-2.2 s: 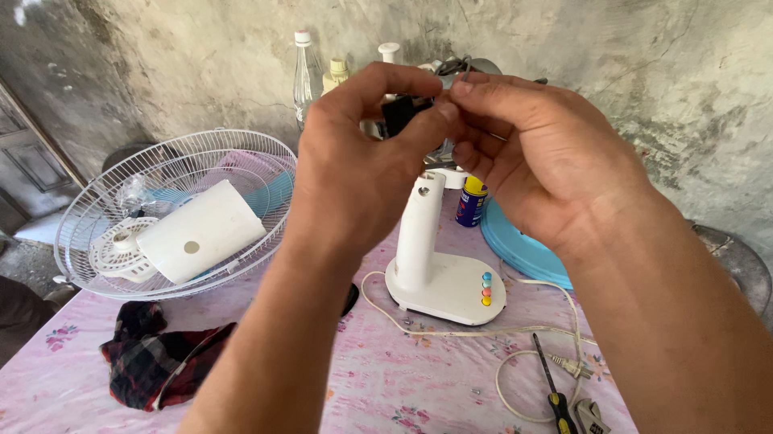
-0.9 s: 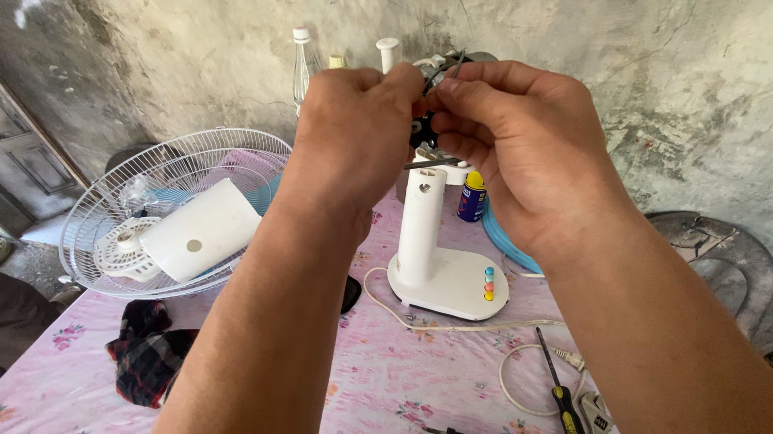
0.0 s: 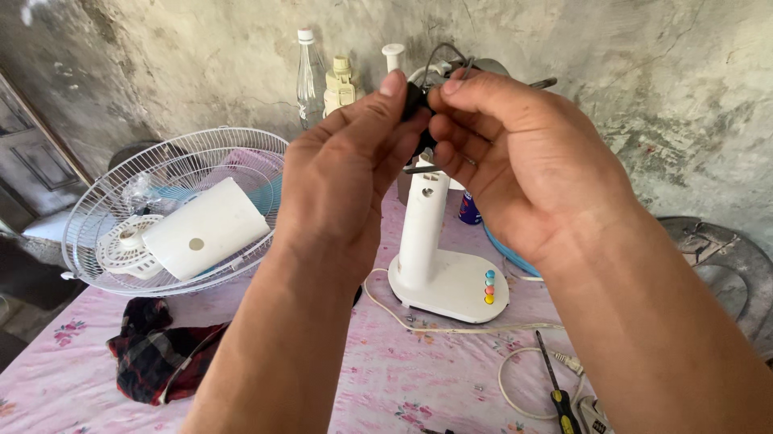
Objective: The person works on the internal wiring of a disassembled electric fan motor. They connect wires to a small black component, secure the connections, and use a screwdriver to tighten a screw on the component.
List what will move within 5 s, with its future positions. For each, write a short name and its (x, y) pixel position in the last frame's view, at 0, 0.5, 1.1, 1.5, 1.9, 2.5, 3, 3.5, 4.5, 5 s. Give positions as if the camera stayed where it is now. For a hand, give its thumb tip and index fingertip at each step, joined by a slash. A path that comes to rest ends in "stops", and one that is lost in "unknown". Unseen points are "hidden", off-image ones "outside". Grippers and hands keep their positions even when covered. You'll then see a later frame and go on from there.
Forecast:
small black capacitor: (413, 100) (422, 102) (424, 101) (424, 105) (420, 117) (421, 116) (410, 117) (408, 109) (428, 117) (425, 119)
grey motor wires: (442, 51) (443, 48) (443, 45) (445, 46) (441, 52) (433, 58) (445, 64) (444, 66) (463, 89) (464, 90)
left hand: (389, 79)/(405, 93) (397, 93)/(414, 104) (403, 87)/(417, 102) (407, 88)/(417, 98) (407, 93)/(416, 91) (407, 91)/(407, 103) (418, 116)/(421, 90) (418, 121)/(413, 87) (429, 115)/(426, 94) (433, 121)/(425, 96)
right hand: (460, 85)/(456, 89) (454, 84)/(456, 88) (455, 80)/(457, 86) (452, 80)/(451, 87) (439, 94)/(441, 99) (426, 113)/(433, 92) (447, 119)/(443, 117) (443, 136)/(441, 126) (457, 131)/(489, 114) (470, 131)/(490, 115)

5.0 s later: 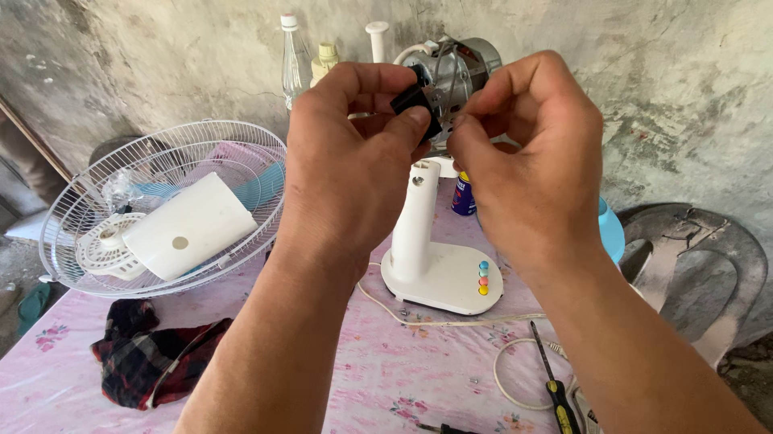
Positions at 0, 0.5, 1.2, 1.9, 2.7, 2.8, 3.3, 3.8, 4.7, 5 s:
small black capacitor: (414, 108) (406, 102) (414, 105) (418, 109) (408, 112) (409, 111) (409, 124) (413, 135) stops
left hand: (422, 110)/(413, 84) (414, 114)/(409, 87) (421, 121)/(413, 90) (423, 123)/(415, 90) (414, 116)/(415, 77) (412, 121)/(417, 79) (439, 122)/(426, 97) (444, 137)/(435, 111) (445, 144)/(436, 134) (440, 142)/(443, 138)
right hand: (462, 121)/(482, 103) (427, 120)/(432, 142) (450, 128)/(444, 137) (460, 123)/(450, 138) (466, 114)/(452, 120) (467, 110)/(445, 109) (478, 100)/(460, 103) (461, 122)/(447, 109) (467, 135)/(450, 116) (459, 135)/(446, 114)

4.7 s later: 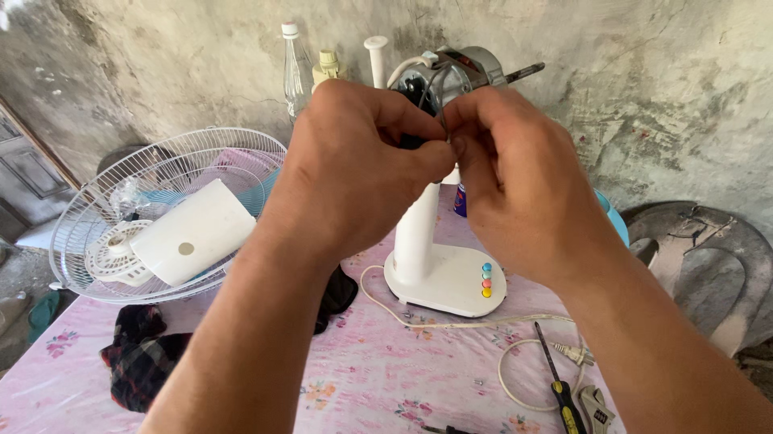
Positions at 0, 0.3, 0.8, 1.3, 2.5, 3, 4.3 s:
small black capacitor: (412, 141) (412, 143) (411, 147) (413, 135) (420, 148) (428, 151) (432, 128)
grey motor wires: (440, 92) (440, 93) (442, 93) (432, 88) (442, 98) (451, 99) (456, 82)
left hand: (443, 150)/(435, 140) (438, 148)/(442, 143) (440, 156)/(432, 142) (439, 143)/(426, 127) (443, 162)/(416, 132) (447, 162)/(429, 126) (425, 116)/(420, 102)
right hand: (465, 140)/(448, 122) (457, 140)/(444, 120) (457, 135)/(449, 134) (450, 120)/(437, 135) (448, 128)/(430, 144) (449, 128)/(448, 148) (465, 129)/(449, 120)

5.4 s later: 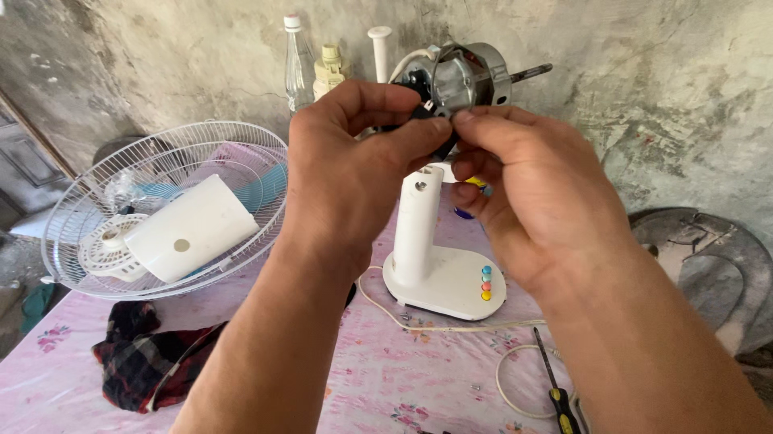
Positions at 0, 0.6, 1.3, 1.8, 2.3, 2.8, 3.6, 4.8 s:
grey motor wires: (449, 75) (453, 81) (453, 84) (452, 88) (451, 88) (445, 84) (457, 93) (461, 92)
left hand: (436, 124)/(418, 104) (439, 138)/(420, 108) (429, 127)/(409, 103) (444, 140)/(425, 115) (440, 135)/(422, 103) (421, 127)/(404, 102) (450, 150)/(386, 73) (450, 145)/(393, 71)
right hand: (473, 118)/(463, 126) (467, 119)/(453, 136) (489, 125)/(475, 133) (457, 137)/(459, 153) (461, 122)/(454, 128) (472, 122)/(462, 134) (462, 135)/(460, 146) (503, 132)/(483, 149)

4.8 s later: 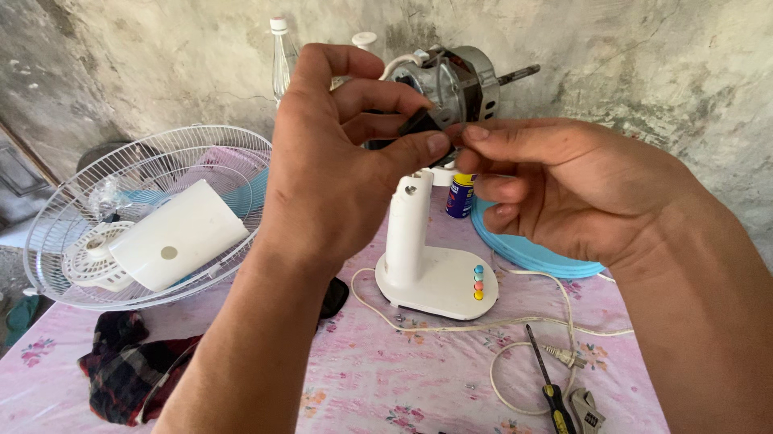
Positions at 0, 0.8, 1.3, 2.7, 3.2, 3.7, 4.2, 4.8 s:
small black capacitor: (425, 130) (425, 130) (429, 141) (372, 127) (381, 125) (392, 123) (404, 121) (357, 101)
grey motor wires: (449, 89) (447, 88) (454, 90) hidden hidden hidden hidden (384, 78)
small silver screw: (470, 386) (470, 386) (470, 386) hidden hidden hidden hidden (384, 98)
left hand: (439, 144)/(379, 70) (437, 143)/(381, 77) (438, 148)/(392, 80) (352, 102)/(346, 98) unknown
right hand: (492, 129)/(473, 147) (464, 126)/(465, 140) (459, 132)/(453, 155) (494, 232)/(480, 240) (489, 354)/(481, 346) (475, 372)/(479, 369) (452, 282)/(449, 282) (404, 74)/(393, 59)

